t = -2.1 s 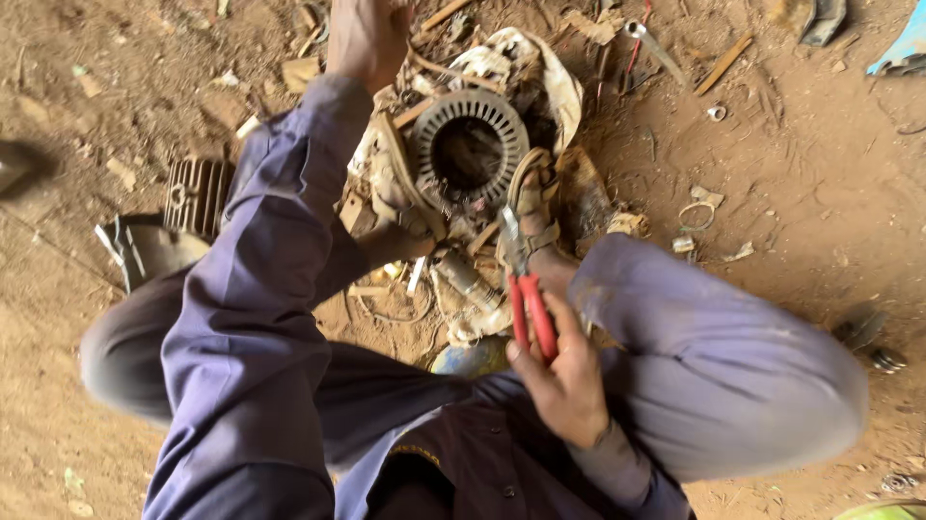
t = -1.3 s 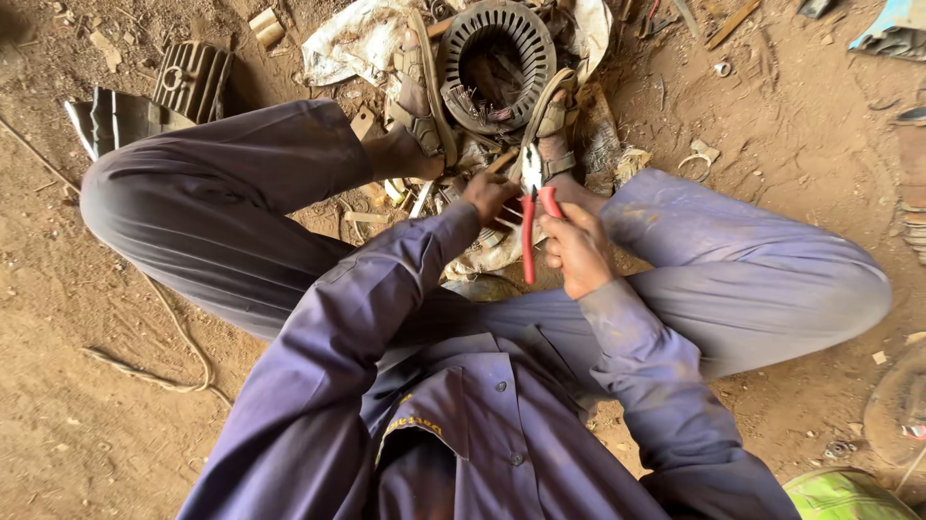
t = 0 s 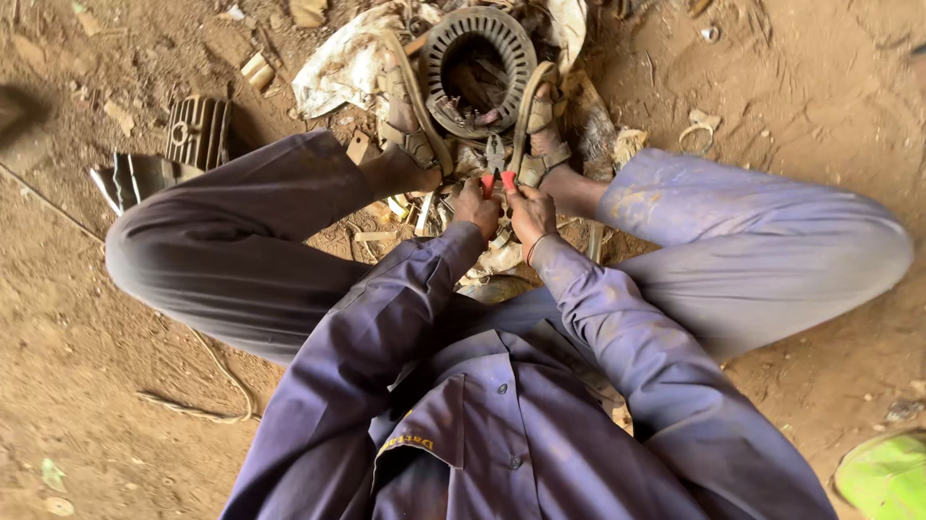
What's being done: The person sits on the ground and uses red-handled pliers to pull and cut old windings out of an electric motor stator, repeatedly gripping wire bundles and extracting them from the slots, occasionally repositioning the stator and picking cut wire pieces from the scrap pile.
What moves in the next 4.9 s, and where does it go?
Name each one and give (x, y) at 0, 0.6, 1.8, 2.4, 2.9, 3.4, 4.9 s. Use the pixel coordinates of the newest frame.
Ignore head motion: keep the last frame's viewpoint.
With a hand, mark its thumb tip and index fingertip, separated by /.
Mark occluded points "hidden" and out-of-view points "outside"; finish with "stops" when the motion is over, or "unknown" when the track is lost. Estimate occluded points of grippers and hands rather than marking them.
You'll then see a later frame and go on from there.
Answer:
red-handled pliers: (498, 173) (484, 223) (500, 207) (521, 237) (521, 237) hidden (899, 348)
left hand: (495, 196)/(485, 186) (480, 238)/(469, 247) (434, 199)/(428, 190) (416, 237)/(408, 225) (429, 238)/(423, 218) (434, 243)/(429, 216) unknown
right hand: (508, 190)/(502, 196) (492, 246)/(496, 243) (496, 212)/(507, 196) (615, 212)/(633, 176) (750, 252)/(751, 246) (562, 252)/(554, 266) outside

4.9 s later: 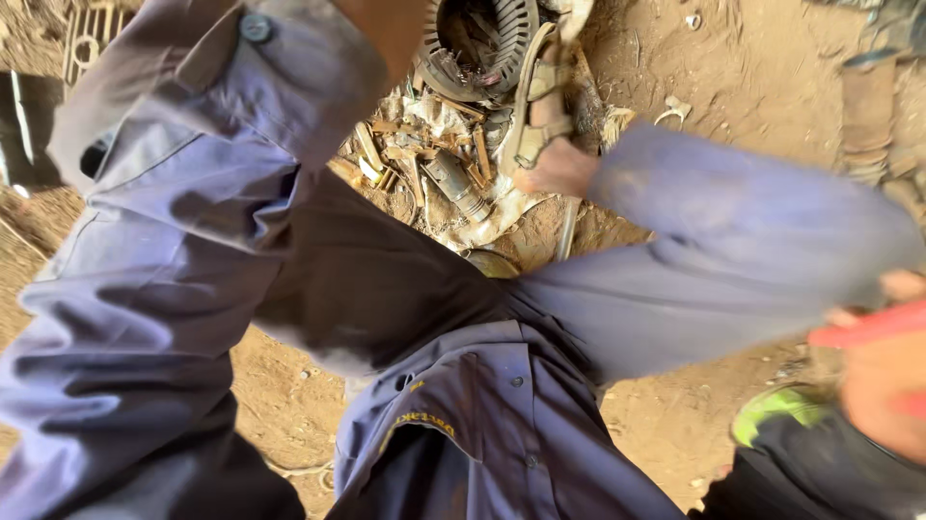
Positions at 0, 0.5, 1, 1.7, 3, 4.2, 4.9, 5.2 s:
red-handled pliers: (875, 326) (523, 161) (495, 154) (520, 186) stops
green-handled screwdriver: hidden (580, 140) (580, 140) hidden (483, 172) (441, 126) (451, 137) (455, 141)
right hand: outside/(914, 274) (522, 186)/(520, 187) (488, 189)/(502, 197) (548, 176)/(566, 172) (469, 181)/(475, 192) (405, 134)/(406, 142) (402, 126)/(422, 115) (397, 139)/(426, 124)

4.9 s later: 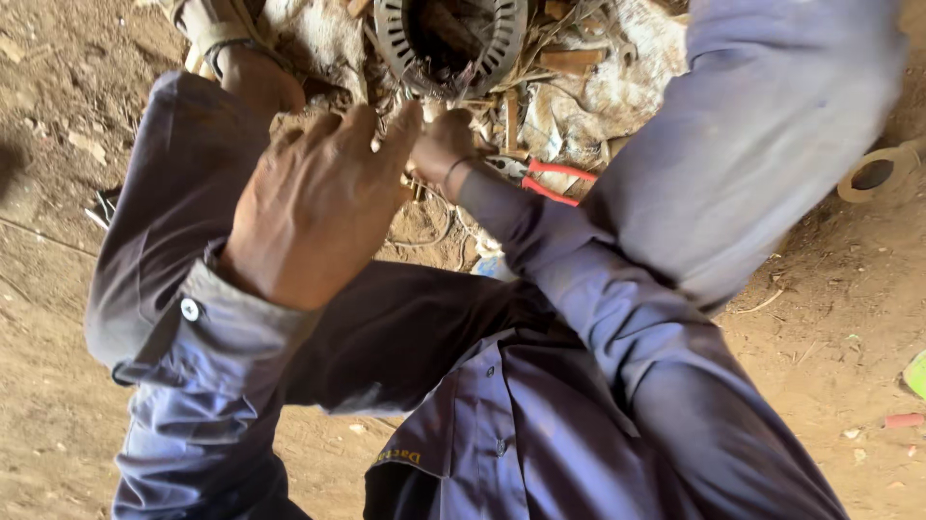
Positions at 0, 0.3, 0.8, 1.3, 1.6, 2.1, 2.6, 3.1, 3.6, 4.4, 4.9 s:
green-handled screwdriver: (473, 147) (480, 150) (492, 156) (501, 202) (503, 209) (505, 189) (478, 231) (473, 208) (437, 227) (310, 142) hidden
left hand: (380, 167)/(400, 96) (403, 176)/(414, 88) (376, 150)/(388, 73) (398, 165)/(402, 76) (397, 169)/(400, 75) (398, 164)/(404, 74) (383, 129)/(391, 75) (411, 130)/(416, 82) (427, 139)/(430, 73) (419, 157)/(428, 75) (397, 84)/(409, 43)
right hand: (418, 131)/(436, 112) (417, 143)/(445, 115) (469, 173)/(482, 156) (472, 188)/(469, 193) (473, 195)/(469, 202) (482, 165)/(482, 192) (479, 204)/(485, 213) (508, 182)/(508, 185) (479, 200)/(479, 181) (552, 180)/(566, 152) (540, 180)/(550, 177)

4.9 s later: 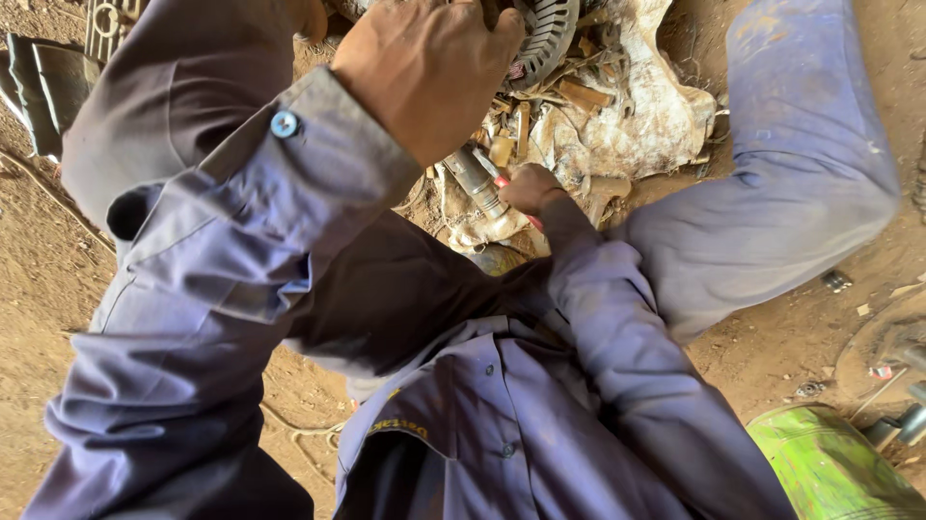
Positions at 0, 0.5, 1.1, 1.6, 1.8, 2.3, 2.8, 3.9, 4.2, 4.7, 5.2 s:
red-handled pliers: (506, 185) (520, 150) (544, 140) (548, 139) (556, 136) (521, 169) (527, 163) (536, 136) (538, 156) (531, 140) (516, 135)
left hand: (468, 46)/(489, 17) (485, 31)/(490, 14) (488, 38)/(492, 25) (494, 53)/(498, 33) (494, 53)/(501, 29) (500, 31)/(499, 24) (512, 30)/(505, 32) (517, 27)/(505, 33) (511, 51)/(505, 34) outside unknown
right hand: (506, 193)/(514, 194) (517, 167)/(532, 169) (542, 155)/(560, 167) (546, 153)/(560, 150) (552, 150)/(569, 140) (520, 171)/(533, 166) (525, 171)/(540, 177) (541, 151)/(556, 153) (536, 158)/(551, 168) (529, 152)/(548, 143) (508, 141)/(526, 126)

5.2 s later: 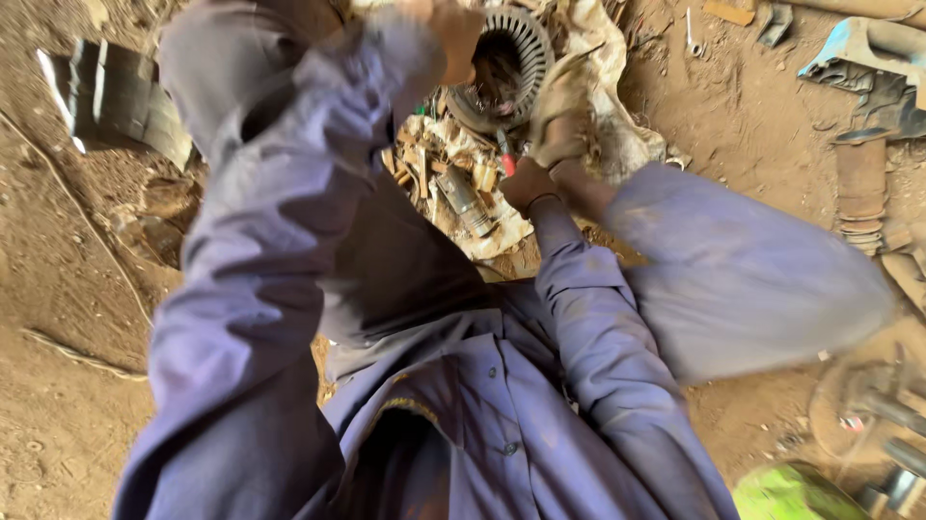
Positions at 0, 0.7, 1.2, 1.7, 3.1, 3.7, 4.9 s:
red-handled pliers: (508, 162) (506, 165) (553, 198) (527, 226) (508, 183) (520, 182) (521, 190)
right hand: (499, 179)/(515, 171) (505, 195)/(524, 180) (556, 245)/(566, 216) (533, 252)/(535, 246) (500, 219)/(519, 187) (522, 212)/(537, 184) (532, 229)/(541, 201)

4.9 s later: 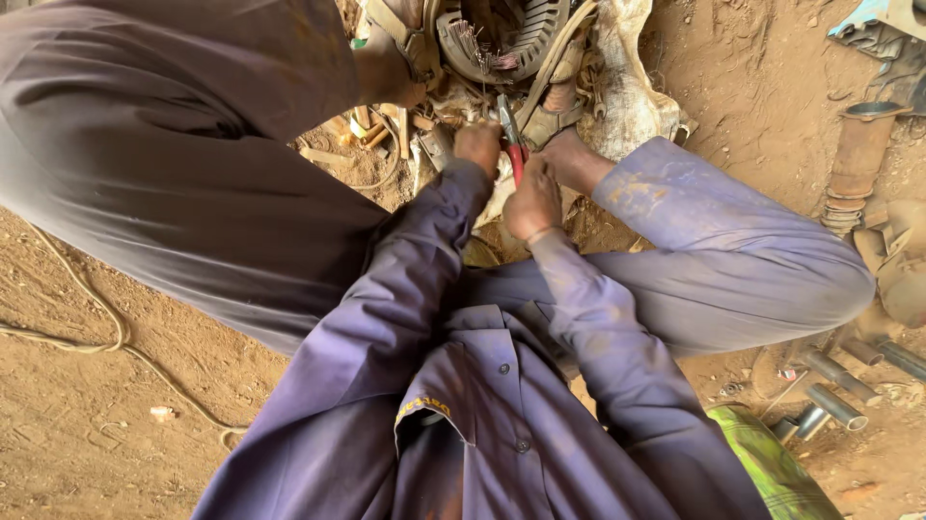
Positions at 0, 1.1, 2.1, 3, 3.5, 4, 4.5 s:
red-handled pliers: (514, 149) (507, 138) (508, 147) (520, 196) (498, 140) (498, 133) (501, 145)
left hand: (488, 114)/(499, 124) (493, 107)/(503, 126) (530, 126)/(534, 129) (452, 75)/(468, 82) (490, 118)/(493, 136) (493, 112)/(495, 135) (515, 106)/(525, 116)
right hand: (522, 193)/(534, 162) (507, 182)/(520, 157) (511, 188)/(521, 163) (531, 244)/(534, 229) (502, 185)/(514, 164) (489, 187)/(504, 161) (502, 192)/(513, 154)

